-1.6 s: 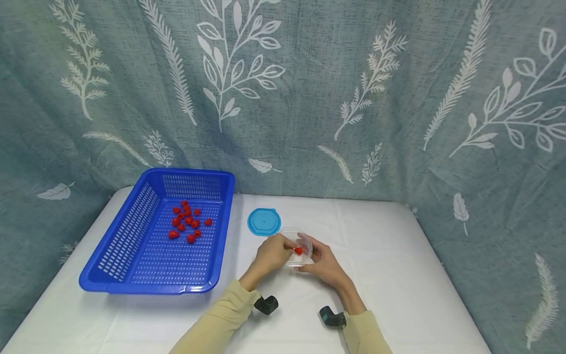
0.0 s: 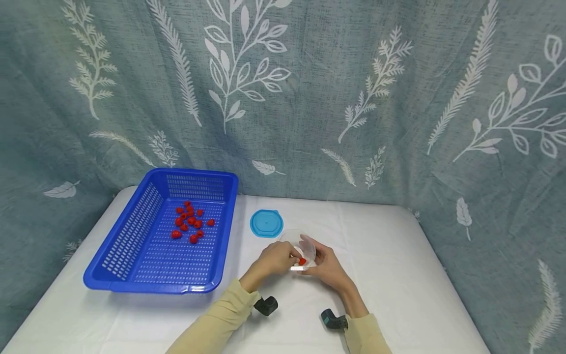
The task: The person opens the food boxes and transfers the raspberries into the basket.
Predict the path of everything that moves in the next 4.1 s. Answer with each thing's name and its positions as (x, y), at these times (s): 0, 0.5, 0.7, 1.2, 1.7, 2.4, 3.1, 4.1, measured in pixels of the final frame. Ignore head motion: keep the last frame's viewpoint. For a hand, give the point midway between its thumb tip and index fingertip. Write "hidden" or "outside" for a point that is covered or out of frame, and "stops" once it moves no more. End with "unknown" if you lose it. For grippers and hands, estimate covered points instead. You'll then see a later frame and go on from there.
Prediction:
red raspberry: (302, 262) (301, 262) (300, 264) hidden hidden (298, 263) (295, 263) (283, 260)
left hand: (306, 257) (306, 257) (305, 260) (307, 260) (304, 262) (304, 260) (303, 258) (289, 257)

